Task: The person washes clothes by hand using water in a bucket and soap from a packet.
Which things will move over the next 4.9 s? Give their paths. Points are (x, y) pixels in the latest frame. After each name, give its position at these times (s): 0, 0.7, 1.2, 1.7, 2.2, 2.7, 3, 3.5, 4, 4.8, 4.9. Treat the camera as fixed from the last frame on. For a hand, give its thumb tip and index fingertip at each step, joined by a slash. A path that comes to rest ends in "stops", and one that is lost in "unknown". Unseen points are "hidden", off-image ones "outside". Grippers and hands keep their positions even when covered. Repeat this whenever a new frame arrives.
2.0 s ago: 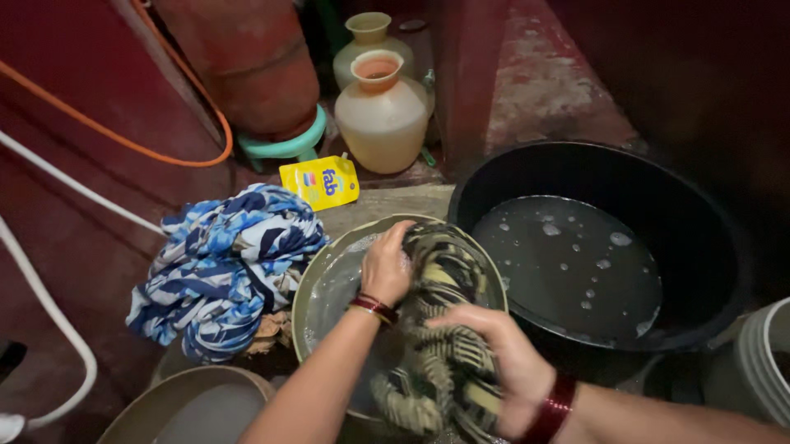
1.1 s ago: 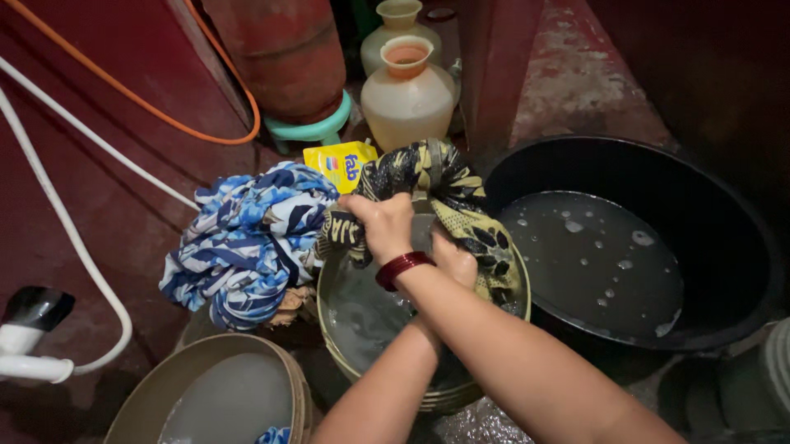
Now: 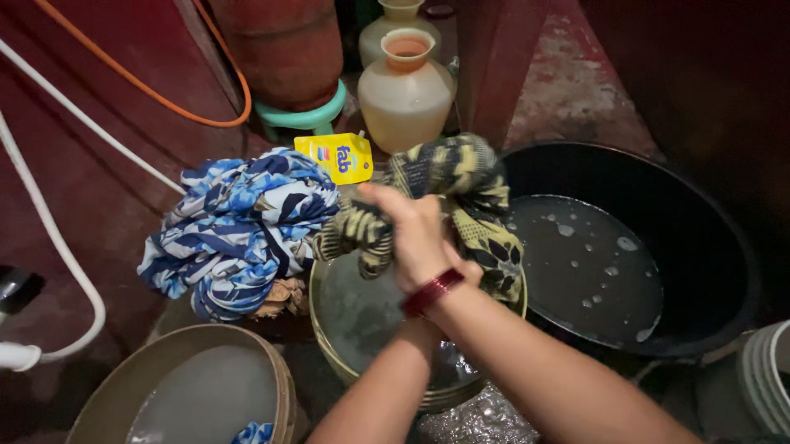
black and yellow patterned cloth: (459, 173) (494, 216) (507, 222) (528, 230) (545, 229) (553, 219) (536, 222) (540, 273) (484, 288) (405, 267) (407, 268)
left hand: (464, 252)/(457, 226) (476, 245)/(521, 245) (444, 184)/(558, 233) (475, 339)/(477, 239) (488, 336)/(466, 236) (499, 378)/(497, 243) (485, 318)/(443, 208) (470, 262)/(472, 166) (468, 232)/(477, 203) (470, 249)/(462, 216) (471, 251)/(461, 218)
right hand: (372, 188)/(365, 189) (575, 218)/(547, 179) (487, 104)/(514, 77) (590, 90)/(583, 91) (634, 93)/(601, 70) (630, 95)/(601, 52) (679, 157)/(617, 90) (621, 394)/(589, 345) (430, 325)/(425, 310) (336, 315)/(322, 307) (333, 316)/(320, 308)

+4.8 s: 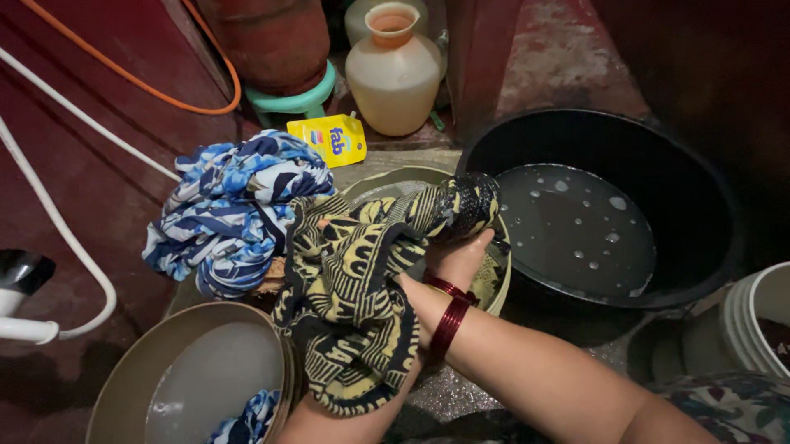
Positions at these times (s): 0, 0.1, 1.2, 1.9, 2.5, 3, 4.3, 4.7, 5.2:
black and yellow patterned cloth: (395, 234) (396, 235) (398, 263) (371, 160) (313, 203) (298, 204) (319, 213) (328, 208) (324, 193)
left hand: (457, 215)/(448, 183) (458, 216)/(447, 185) (448, 215)/(419, 189) (381, 233)/(371, 202) (331, 216)/(335, 213) (312, 211)/(329, 207) (307, 217)/(335, 205) (309, 197)/(319, 194) (308, 182)/(325, 172)
right hand: (330, 281)/(318, 276) (328, 282)/(316, 277) (354, 307)/(342, 297) (461, 91)/(442, 60) (262, 158)/(237, 158) (340, 213)/(324, 145) (397, 262)/(361, 271) (378, 293)/(391, 192) (371, 242)/(402, 146)

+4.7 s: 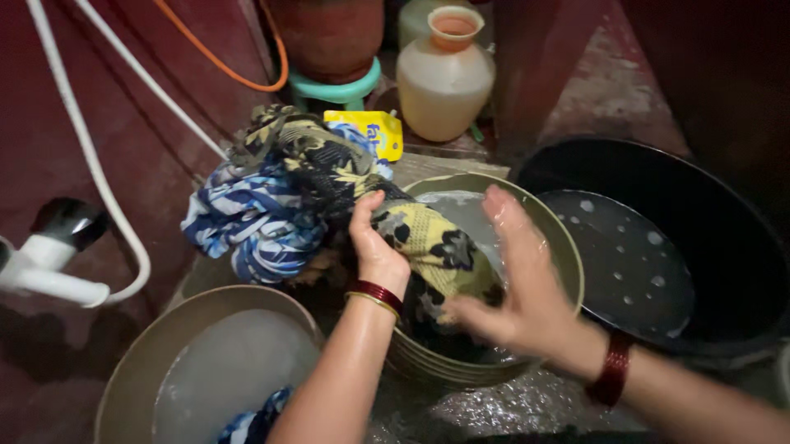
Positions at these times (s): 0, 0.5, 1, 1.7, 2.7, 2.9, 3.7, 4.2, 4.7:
black and yellow patterned cloth: (389, 210) (396, 194) (376, 198) (379, 206) (402, 199) (405, 204) (415, 170) (403, 198) (404, 219)
left hand: (372, 196)/(380, 193) (378, 179)/(394, 172) (387, 209)/(413, 194) (375, 216)/(405, 208) (441, 231)/(452, 227) (440, 233)/(456, 224) (472, 173)/(478, 166) (433, 224)/(447, 196) (432, 266)/(455, 233)
right hand: (447, 310)/(481, 205) (436, 252)/(496, 158) (457, 270)/(440, 229) (451, 288)/(420, 241) (445, 268)/(475, 152) (477, 324)/(532, 221) (454, 303)/(532, 211) (467, 259)/(510, 184) (502, 312)/(444, 271)

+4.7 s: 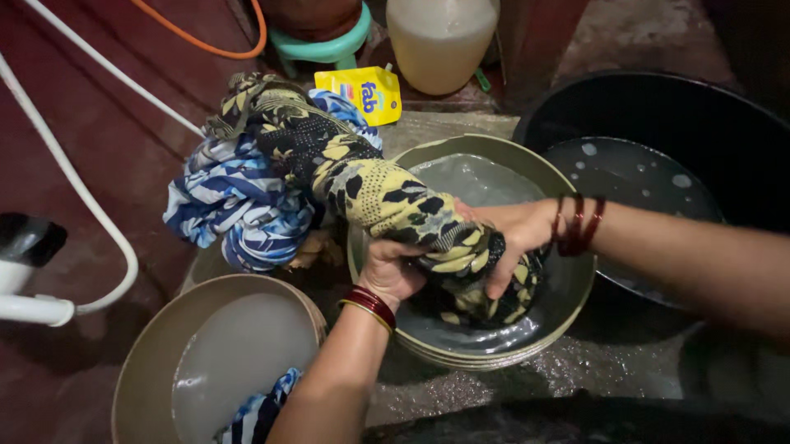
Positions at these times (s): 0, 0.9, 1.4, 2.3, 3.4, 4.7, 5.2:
black and yellow patterned cloth: (383, 197) (398, 220) (390, 197) (358, 193) (386, 190) (354, 192) (361, 196)
left hand: (416, 247)/(442, 207) (472, 305)/(435, 184) (471, 266)/(448, 161) (428, 208)/(440, 188) (446, 276)/(477, 234) (461, 194)/(449, 176) (329, 197)/(372, 152)
right hand: (493, 295)/(432, 251) (536, 283)/(474, 287) (510, 259)/(447, 255) (431, 222)/(493, 148) (514, 313)/(470, 305) (447, 251)/(510, 171) (490, 247)/(480, 190)

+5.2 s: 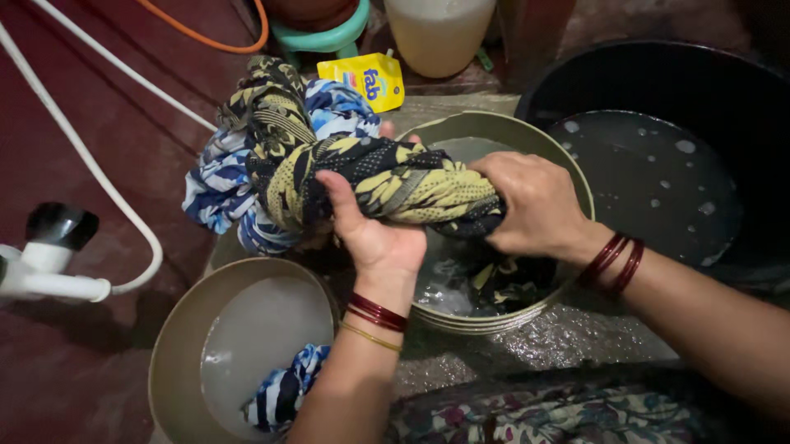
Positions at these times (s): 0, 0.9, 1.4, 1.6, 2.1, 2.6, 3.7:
black and yellow patterned cloth: (358, 179) (382, 175) (357, 171) (343, 155) (346, 196) (323, 218) (318, 224)
left hand: (327, 179)/(367, 136) (404, 225)/(441, 186) (386, 206)/(417, 160) (379, 178)/(403, 138) (307, 181)/(362, 172) (314, 231)/(347, 195) (307, 222)/(347, 202)
right hand: (483, 222)/(471, 167) (506, 257)/(466, 242) (497, 268)/(465, 227) (456, 287)/(443, 147) (467, 272)/(428, 200) (450, 305)/(405, 287) (421, 289)/(384, 208)

